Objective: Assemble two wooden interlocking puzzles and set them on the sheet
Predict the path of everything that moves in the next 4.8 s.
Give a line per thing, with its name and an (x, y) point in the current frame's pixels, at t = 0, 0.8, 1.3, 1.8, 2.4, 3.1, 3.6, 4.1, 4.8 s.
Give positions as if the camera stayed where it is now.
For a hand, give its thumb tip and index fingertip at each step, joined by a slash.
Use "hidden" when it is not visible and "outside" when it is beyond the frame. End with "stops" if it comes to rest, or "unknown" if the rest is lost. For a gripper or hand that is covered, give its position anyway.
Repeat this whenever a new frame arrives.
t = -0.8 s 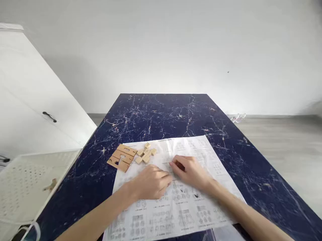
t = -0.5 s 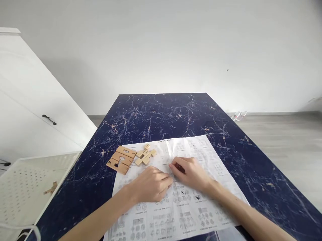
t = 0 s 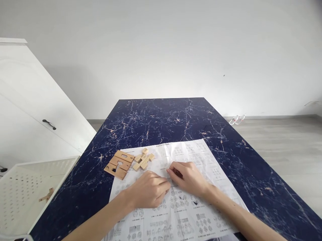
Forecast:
flat wooden slat with closed slot: (125, 156) (125, 156) (125, 156) (125, 156) (125, 156) (125, 156) (125, 156) (123, 162) (124, 182)
flat notched wooden slat marked 1: (120, 163) (120, 163) (120, 163) (120, 163) (120, 163) (120, 163) (120, 163) (119, 169) (120, 193)
flat notched wooden slat marked 3: (115, 171) (115, 171) (115, 171) (115, 171) (115, 171) (115, 171) (115, 171) (116, 176) (116, 205)
left hand: (163, 186)/(162, 194) (161, 186)/(162, 195) (162, 186)/(162, 195) (162, 186)/(162, 195) (159, 183)/(159, 194) (140, 162)/(148, 162) (125, 171)/(125, 149) (122, 181)/(121, 156) (126, 206)/(126, 177)

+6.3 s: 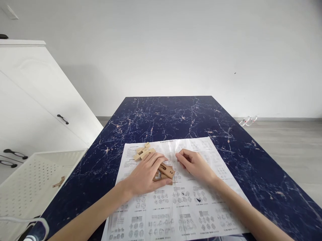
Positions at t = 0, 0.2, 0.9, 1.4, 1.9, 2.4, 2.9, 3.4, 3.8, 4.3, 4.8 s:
flat wooden slat with closed slot: (165, 169) (164, 168) (163, 169) (167, 162) (169, 159) (171, 154) stops
flat notched wooden slat marked 1: (162, 175) (161, 173) (162, 170) (163, 168) (163, 165) (164, 162) stops
left hand: (173, 183)/(170, 162) (169, 187)/(167, 161) (170, 188)/(166, 163) (170, 186)/(164, 161) (168, 179)/(163, 158) (156, 160)/(160, 153) (161, 164)/(162, 162) (166, 173)/(163, 168) (170, 186)/(163, 173) (170, 186)/(163, 173) (170, 185)/(164, 171)
right hand: (176, 153)/(183, 165) (175, 156)/(181, 167) (170, 176)/(172, 173) (173, 162)/(179, 169) (177, 155)/(182, 164) (180, 151)/(186, 161) stops

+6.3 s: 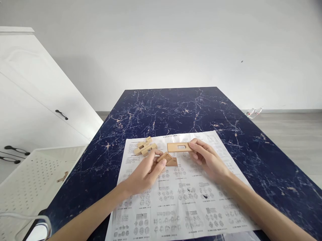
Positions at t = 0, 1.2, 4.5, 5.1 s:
flat notched wooden slat marked 3: (164, 159) (167, 154) (167, 159) (168, 158)
left hand: (166, 160)/(165, 164) (168, 161)/(167, 170) (169, 159)/(167, 173) (168, 158)/(172, 171)
right hand: (190, 142)/(193, 153) (183, 152)/(185, 155) unknown

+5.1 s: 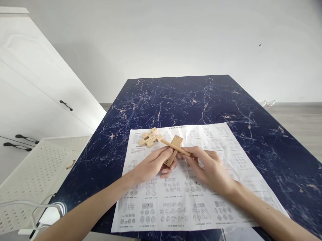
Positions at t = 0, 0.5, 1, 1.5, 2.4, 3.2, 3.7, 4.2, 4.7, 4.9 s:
flat wooden slat with closed slot: hidden (178, 149) (175, 146) (177, 153) (168, 154) (167, 156) (172, 155) (172, 155) (172, 163) (171, 165)
flat notched wooden slat marked 1: hidden hidden hidden hidden (183, 146) (181, 153) (203, 146) (193, 153) (185, 162) (184, 165)
flat notched wooden slat marked 3: (174, 149) (189, 153) (183, 140) (185, 157) (171, 166) (169, 169) (169, 169) (169, 169) (170, 177) (170, 179)
left hand: (174, 149)/(178, 162) (176, 152)/(178, 145) (175, 148)/(174, 154) (174, 148)/(169, 157) (167, 141)/(168, 155) (168, 141)/(167, 158) (169, 143)/(167, 159) (170, 143)/(168, 159) (176, 148)/(169, 163) (177, 150)/(169, 165)

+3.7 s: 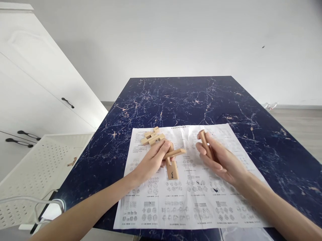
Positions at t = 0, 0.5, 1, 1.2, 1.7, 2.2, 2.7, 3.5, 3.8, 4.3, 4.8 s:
flat wooden slat with closed slot: (175, 153) (175, 154) (175, 162) (174, 164) (170, 166) (171, 164) (170, 164) (185, 167) (187, 166) (189, 164) (231, 129)
flat notched wooden slat marked 1: (206, 145) (196, 152) (188, 161) (187, 164) (185, 165) (184, 160) (183, 161) (172, 167) (173, 168) (174, 171) (222, 129)
flat notched wooden slat marked 3: (172, 167) (172, 167) (173, 175) (173, 178) (172, 182) (171, 179) (170, 179) (179, 176) (181, 177) (186, 175) (227, 124)
left hand: (172, 141)/(169, 158) (173, 141)/(171, 158) (179, 147)/(171, 162) (180, 149)/(172, 163) (180, 150)/(172, 165) (178, 150)/(175, 162) (177, 148)/(176, 161) (179, 149)/(180, 162) (181, 152)/(179, 164) (175, 145)/(177, 155) (171, 143)/(174, 145)
right hand: (204, 133)/(198, 140) (194, 147)/(190, 158) (189, 159)/(175, 164) (187, 161)/(175, 160) (191, 163)/(181, 158) (190, 162)/(184, 156) (190, 163)/(189, 157) (183, 163)/(184, 159) (185, 161)/(185, 163) (192, 161)/(191, 163) (228, 127)/(234, 130)

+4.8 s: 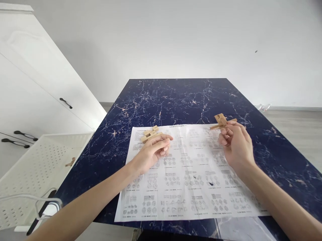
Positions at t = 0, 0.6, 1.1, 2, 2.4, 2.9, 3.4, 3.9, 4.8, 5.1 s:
flat notched wooden slat marked 3: (221, 123) (225, 128) stops
pale notched wooden block: (151, 131) (154, 128) (173, 143) (172, 145) (164, 140) (163, 140) (166, 138) (167, 138) (177, 148) (178, 149)
pale notched wooden block: (147, 137) (159, 145) (170, 152) (172, 155) (172, 155) (173, 155) (192, 146) (190, 139) (183, 155) (183, 157)
pale notched wooden block: (155, 136) (158, 136) (170, 157) (183, 161) stops
left hand: (169, 140)/(173, 142) (163, 140)/(157, 128) (180, 156)/(176, 140) (174, 147)/(168, 148) (166, 142)/(165, 139) (166, 142)/(163, 136) (171, 142)/(166, 141) (171, 137)/(175, 139) (183, 162)/(188, 145) (185, 165)/(184, 139)
right hand: (222, 125)/(228, 128) (192, 140)/(193, 144) (181, 158)/(179, 149) (178, 165)/(175, 153) (182, 164)/(175, 153) (178, 167)/(172, 162) (191, 141)/(190, 142) (198, 136)/(190, 139) (184, 158)/(183, 153) (184, 159)/(184, 154)

